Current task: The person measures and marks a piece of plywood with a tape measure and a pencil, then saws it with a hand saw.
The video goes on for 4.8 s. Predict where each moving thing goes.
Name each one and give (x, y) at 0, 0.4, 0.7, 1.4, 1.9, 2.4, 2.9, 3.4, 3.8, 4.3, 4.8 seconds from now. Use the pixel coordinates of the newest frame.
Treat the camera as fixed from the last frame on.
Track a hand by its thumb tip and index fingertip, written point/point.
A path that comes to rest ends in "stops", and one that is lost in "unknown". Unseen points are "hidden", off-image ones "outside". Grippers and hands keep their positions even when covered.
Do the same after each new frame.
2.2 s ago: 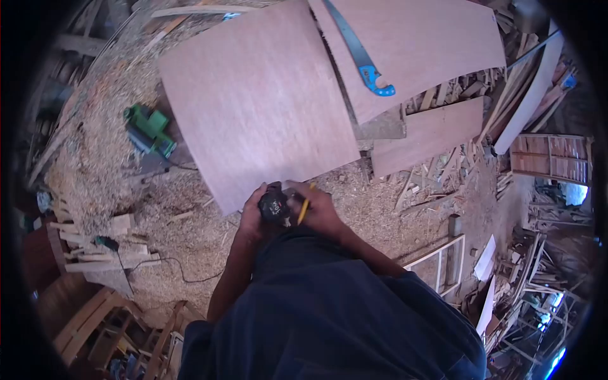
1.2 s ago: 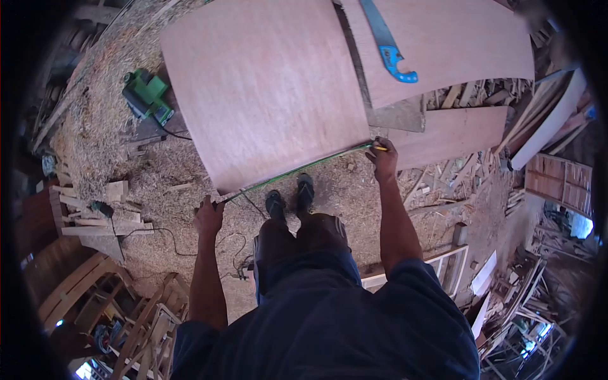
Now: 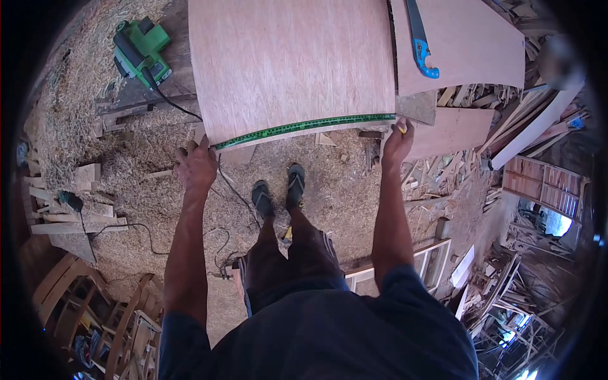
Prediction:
yellow pencil: (402, 128) (332, 113) (297, 149) (308, 114) (299, 151) (283, 157) stops
right hand: (399, 117)/(402, 115) (320, 109)/(321, 110) (282, 141)/(281, 137) (299, 123)/(300, 101) (282, 142)/(277, 138) (280, 155)/(271, 141) stops

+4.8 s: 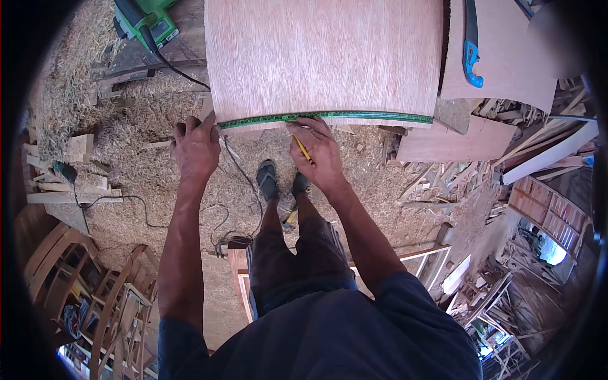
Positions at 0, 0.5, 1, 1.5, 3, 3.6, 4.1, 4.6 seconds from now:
black tape measure with green blade: (218, 126) (217, 128) (229, 166) (266, 189) (201, 35) (203, 35) (201, 31) (188, 34)
yellow pencil: (301, 147) (330, 161) hidden hidden hidden hidden hidden (304, 42)
pale square plywood panel: (323, 46) (323, 46) (363, 11) (338, 88) (322, 107) (322, 112) (320, 120) (318, 82)
left hand: (213, 131)/(213, 113) (214, 131)/(214, 114) (229, 166)/(220, 147) (271, 193)/(270, 186) (197, 36)/(197, 31) (198, 38)/(198, 32) (198, 36)/(201, 23) (198, 43)/(199, 23)
right hand: (298, 143)/(291, 124) (314, 156)/(309, 150) (390, 149)/(380, 138) (366, 220)/(361, 220) (362, 232)/(359, 229) (364, 232)/(359, 228) (370, 225)/(365, 239) (298, 45)/(290, 27)

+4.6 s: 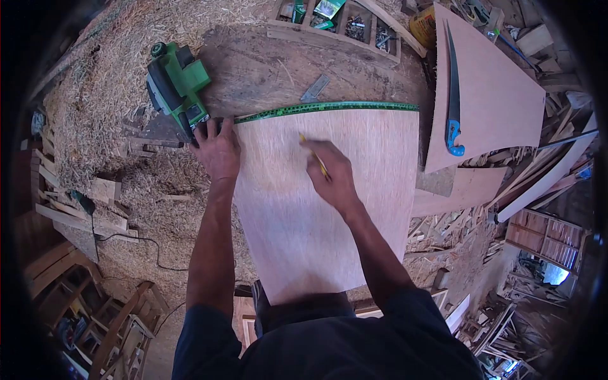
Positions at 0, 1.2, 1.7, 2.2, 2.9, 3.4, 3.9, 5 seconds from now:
black tape measure with green blade: (219, 123) (220, 122) (220, 123) (255, 179) (230, 36) stops
yellow pencil: (316, 159) (294, 138) (329, 141) (358, 145) (359, 143) (361, 137) (362, 134) hidden
pale square plywood panel: (325, 198) (325, 198) (325, 198) (325, 198) (325, 198) (325, 198) (325, 198) (381, 309)
green electric planer: (178, 85) (178, 85) (178, 85) (178, 85) (178, 85) (153, 86) (118, 94) hidden
left hand: (228, 134)/(229, 115) (231, 134)/(231, 116) (230, 133)/(231, 115) (261, 159)/(267, 157) (212, 26)/(181, 4) (135, 77)/(116, 79) (106, 83)/(97, 83) unknown
right hand: (312, 161)/(306, 145) (291, 138)/(287, 124) (304, 149)/(300, 137) (338, 168)/(350, 145) (339, 164)/(352, 141) (341, 159)/(353, 135) (341, 156)/(355, 134) (414, 259)/(418, 250)

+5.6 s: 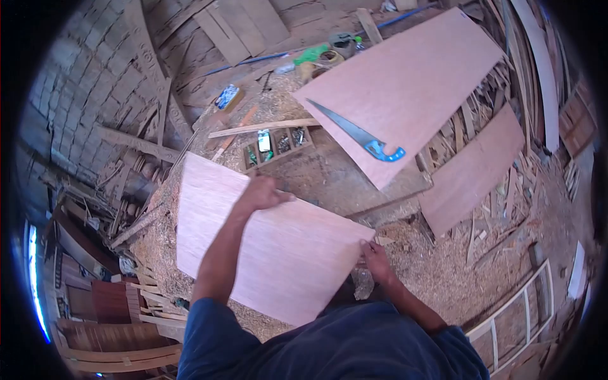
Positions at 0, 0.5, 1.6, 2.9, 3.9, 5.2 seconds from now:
pale square plywood panel: (266, 245) (263, 242) (269, 255) (275, 251) (291, 234) hidden
metal try square: (283, 190) (283, 190) (283, 190) (260, 169) (205, 191) (205, 191)
left hand: (293, 200)/(281, 192) (296, 211)/(285, 209) (279, 166)/(273, 152) (258, 174)/(251, 168) (250, 202)/(241, 194) (305, 211)/(300, 202)
right hand: (361, 242)/(355, 245) (347, 243)/(346, 251) (330, 244)/(331, 249) (342, 239)/(342, 246) (354, 199)/(355, 207) (471, 207)/(465, 212)

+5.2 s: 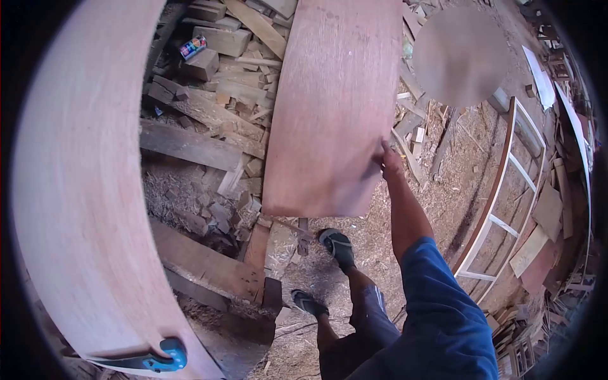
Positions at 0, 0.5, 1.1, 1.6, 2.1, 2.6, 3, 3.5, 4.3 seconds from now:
yellow pencil: hidden (467, 147) hidden hidden hidden hidden (270, 369) outside outside
pale square plywood panel: hidden (214, 352) (214, 352) (214, 352) (249, 373) (184, 365) (196, 375) stops
long stained plywood board: (334, 100) (390, 64) hidden hidden (203, 378) (283, 360) outside outside outside
left hand: outside/(198, 379) outside/(199, 371) outside outside outside outside outside outside outside
right hand: (384, 137)/(376, 149) (450, 139)/(439, 149) unknown

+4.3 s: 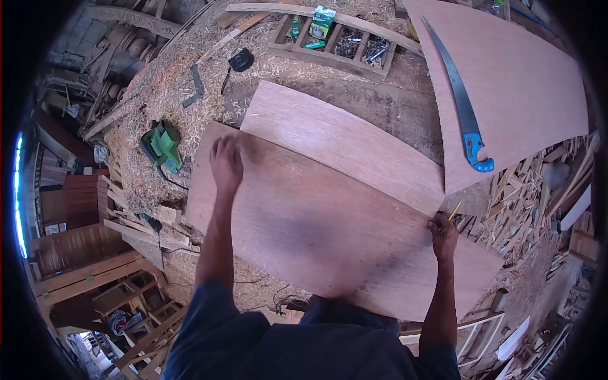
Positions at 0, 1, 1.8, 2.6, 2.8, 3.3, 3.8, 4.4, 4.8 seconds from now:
long stained plywood board: (328, 228) (332, 222) (338, 221) (374, 247) (375, 247) (384, 253) (352, 238) (332, 223) (330, 218)
left hand: (235, 150)/(235, 140) (238, 119)/(235, 118) (238, 129)/(245, 116) (246, 135)/(252, 124) (244, 135)/(251, 124) (243, 135)/(249, 123) (238, 135)/(240, 128) (240, 132)/(244, 127) (239, 127)/(245, 125)

